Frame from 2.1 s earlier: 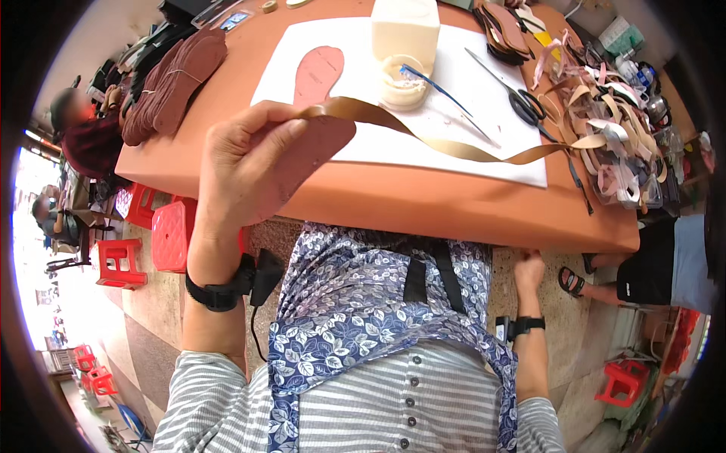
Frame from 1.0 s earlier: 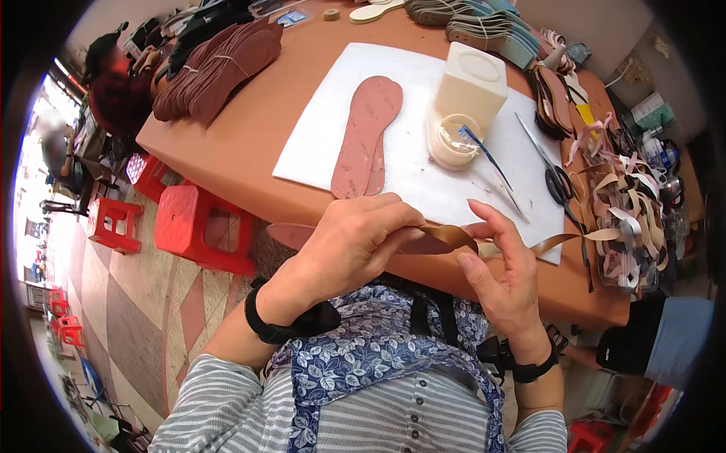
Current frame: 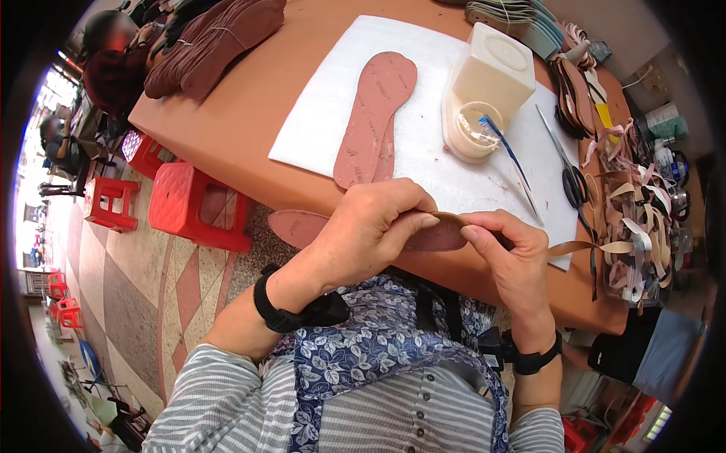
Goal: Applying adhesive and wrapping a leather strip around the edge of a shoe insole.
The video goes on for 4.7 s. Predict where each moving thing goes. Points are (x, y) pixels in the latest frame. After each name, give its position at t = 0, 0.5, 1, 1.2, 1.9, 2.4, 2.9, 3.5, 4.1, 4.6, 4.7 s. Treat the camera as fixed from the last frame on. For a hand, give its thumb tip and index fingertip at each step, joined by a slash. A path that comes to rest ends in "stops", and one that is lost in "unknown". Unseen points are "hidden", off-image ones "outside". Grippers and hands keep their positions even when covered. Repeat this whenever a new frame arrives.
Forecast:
reddish-brown shoe insole: (380, 232) (398, 235) (403, 219) (401, 219) (411, 210) (423, 225) (429, 225) (429, 222) (427, 222) (429, 218) (426, 214)
long tan leather strip: (454, 217) (454, 207) (459, 199) (459, 196) (460, 181) (474, 181) (468, 185) (455, 179) (451, 174) (456, 176) (453, 193)
left hand: (428, 221)/(426, 213) (443, 214)/(440, 208) (431, 183)/(432, 187) (427, 179)/(429, 183) (428, 161)/(435, 169) (461, 182)/(468, 169) (448, 158)/(454, 155) (432, 149)/(440, 150) (432, 145)/(438, 148) (457, 182)/(459, 173) (453, 177)/(455, 169)
right hand: (465, 231)/(459, 217) (462, 213)/(456, 207) (476, 213)/(469, 196) (474, 214)/(467, 198) (456, 206)/(450, 193) (475, 203)/(471, 192) (479, 200)/(478, 173) (458, 205)/(454, 189) (448, 199)/(445, 196) (455, 195)/(451, 190) (459, 196)/(453, 186)

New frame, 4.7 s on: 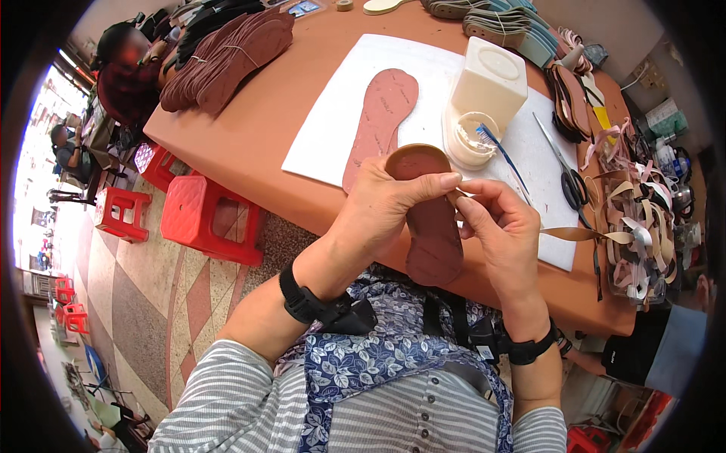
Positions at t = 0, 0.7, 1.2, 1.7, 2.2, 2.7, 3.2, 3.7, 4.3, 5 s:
reddish-brown shoe insole: (430, 217) (426, 215) (428, 221) (430, 211) (394, 191) (404, 185) (405, 194) (416, 202) (417, 203) (418, 190)
long tan leather strip: (454, 197) (451, 200) (448, 204) (459, 207) (468, 191) (486, 201) (460, 214) (451, 202) stops
left hand: (452, 181)/(454, 174) (437, 163)/(436, 156) (440, 171)/(436, 164) (455, 196)/(452, 183) (407, 157)/(407, 147) (410, 149)/(413, 142) (420, 160)/(418, 150) (430, 169)/(430, 155) (430, 169)/(429, 158) (441, 181)/(439, 165)
right hand: (460, 200)/(454, 191) (462, 220)/(455, 201) (453, 224)/(451, 212) (460, 218)/(457, 211) (564, 233)/(563, 219) (614, 278)/(607, 271) (528, 253)/(540, 227) (461, 218)/(460, 190) (460, 214)/(457, 196) (452, 212)/(452, 211)

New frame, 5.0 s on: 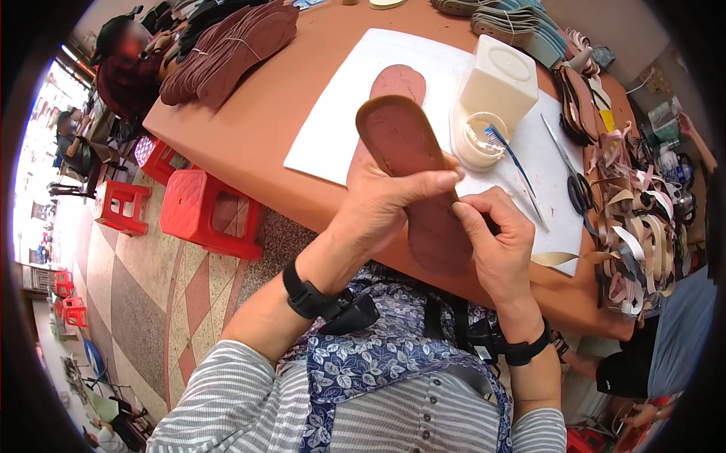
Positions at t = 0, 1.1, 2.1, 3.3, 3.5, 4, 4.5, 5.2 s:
reddish-brown shoe insole: (422, 183) (413, 183) (410, 166) (414, 166) (417, 171) (447, 181) (422, 230) (431, 241)
long tan leather strip: (456, 198) (458, 200) (474, 204) (473, 208) (474, 211) (498, 213) (477, 241) (478, 240)
left hand: (446, 175)/(444, 159) (432, 157)/(431, 153) (448, 169)/(444, 154) (457, 188)/(453, 168) (458, 192)/(454, 170) (434, 210)/(430, 197) (457, 243)/(452, 235) (449, 235)/(444, 229)
right hand: (456, 207)/(456, 206) (466, 220)/(463, 209) (493, 223)/(488, 210) (479, 224)/(478, 228) (479, 226)/(479, 231) (504, 230)/(504, 234) (486, 254)/(488, 246) (496, 257)/(494, 241)

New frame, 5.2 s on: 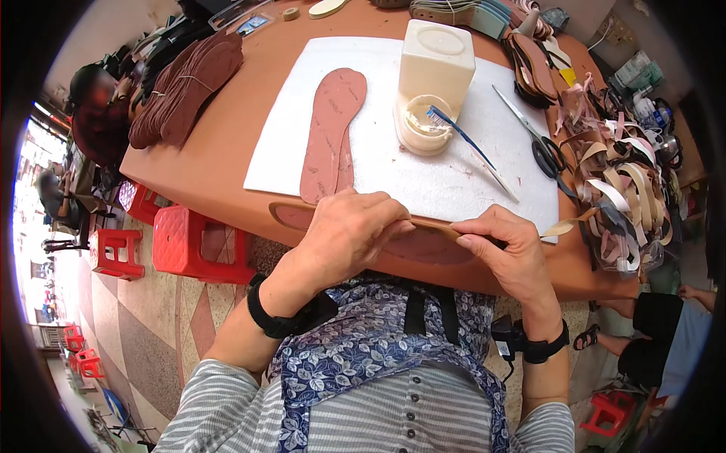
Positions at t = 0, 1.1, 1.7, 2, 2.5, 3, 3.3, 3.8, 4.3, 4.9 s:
reddish-brown shoe insole: (388, 236) (390, 249) (390, 253) (360, 240) (311, 249) (374, 258) (410, 250) (365, 249) (366, 250) (377, 250)
long tan leather strip: (437, 225) (477, 237) (496, 237) (481, 217) (451, 225) (492, 234) (542, 225) (478, 226) (442, 232) (444, 226)
left hand: (405, 226)/(398, 221) (430, 243)/(427, 237) (427, 246)/(427, 238) (381, 230)/(383, 223) (322, 237)/(323, 223) (412, 247)/(407, 242) (445, 244)/(449, 232) (405, 232)/(401, 229) (406, 239)/(400, 234) (402, 224)/(399, 220)
right hand: (461, 240)/(455, 224) (543, 208)/(551, 191) (583, 219)/(594, 187) (607, 205)/(626, 181) (617, 218)/(633, 195) (614, 218)/(616, 200) (683, 196)/(681, 183) (583, 238)/(584, 214) (457, 240)/(455, 213) (469, 228)/(456, 223)

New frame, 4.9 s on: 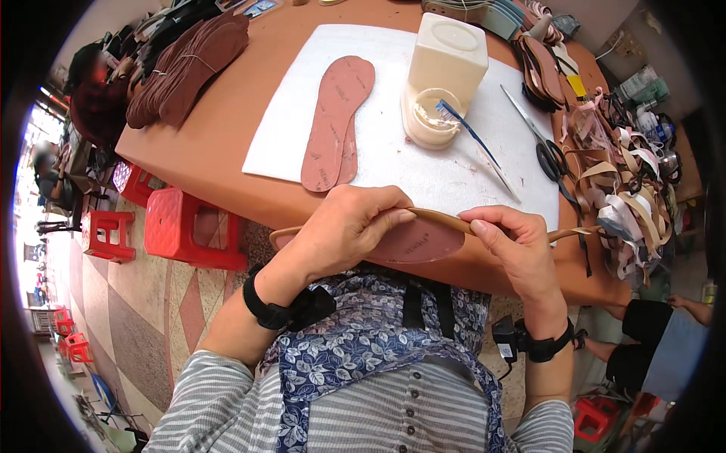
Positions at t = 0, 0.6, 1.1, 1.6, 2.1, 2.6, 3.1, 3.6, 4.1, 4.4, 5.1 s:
reddish-brown shoe insole: (380, 240) (396, 235) (417, 247) (397, 239) (417, 237) (383, 217) (396, 228) (395, 227) (408, 227) (414, 227) (421, 228)
long tan leather strip: (448, 220) (455, 203) (464, 207) (483, 207) (515, 204) (479, 168) (459, 176) (439, 184) (441, 173) (443, 170) (447, 185)
left hand: (407, 215)/(403, 211) (421, 209)/(420, 208) (448, 210)/(445, 211) (418, 199)/(415, 202) (428, 205)/(428, 204) (382, 159)/(390, 167) (400, 176)/(407, 181) (394, 176)/(401, 178) (397, 165)/(410, 172) (404, 163)/(414, 171) (416, 165)/(421, 168)
right hand: (473, 223)/(460, 217) (475, 213)/(468, 213) (473, 216)/(465, 211) (557, 221)/(558, 210) (638, 210)/(643, 198) (611, 217)/(626, 194) (491, 201)/(497, 166) (461, 195)/(450, 185) (453, 195)/(445, 184) (449, 188)/(444, 185) (471, 195)/(463, 182)

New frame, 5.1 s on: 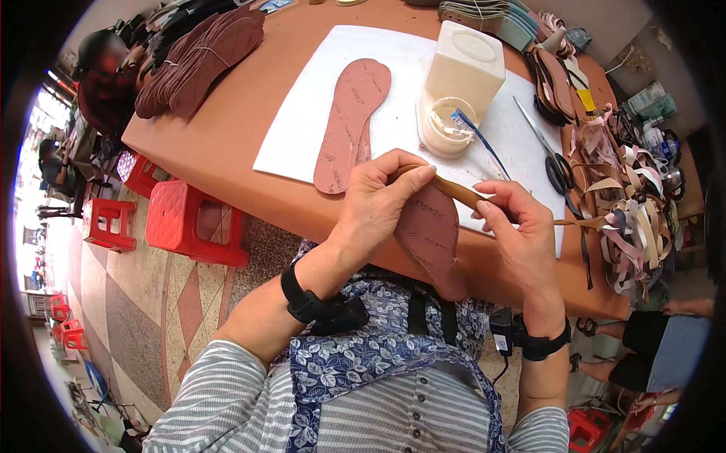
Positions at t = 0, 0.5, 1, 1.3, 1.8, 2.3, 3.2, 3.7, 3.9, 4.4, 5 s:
reddish-brown shoe insole: (431, 234) (446, 220) (453, 210) (456, 207) (459, 204) (452, 200) (461, 225) (466, 228) (468, 229) (468, 230) (465, 224)
long tan leather strip: (459, 194) (465, 185) (472, 175) (474, 178) (476, 179) (472, 177) (476, 219) (486, 219) (484, 219) (484, 227) (492, 233)
left hand: (430, 172)/(434, 175) (422, 142)/(429, 144) (416, 123)/(424, 126) (415, 122)/(425, 124) (415, 122)/(424, 122) (404, 118)/(415, 121) (457, 212)/(461, 208) (450, 207)/(465, 210) (447, 206)/(468, 207) (452, 210)/(469, 214) (469, 224)/(476, 224)
right hand: (482, 205)/(474, 191) (495, 214)/(485, 199) (501, 208)/(494, 193) (500, 211)/(494, 194) (496, 214)/(489, 198) (488, 205)/(484, 196) (489, 227)/(488, 223) (508, 228)/(503, 220) (506, 232)/(501, 220) (497, 238)/(496, 229) (495, 239)/(496, 234)

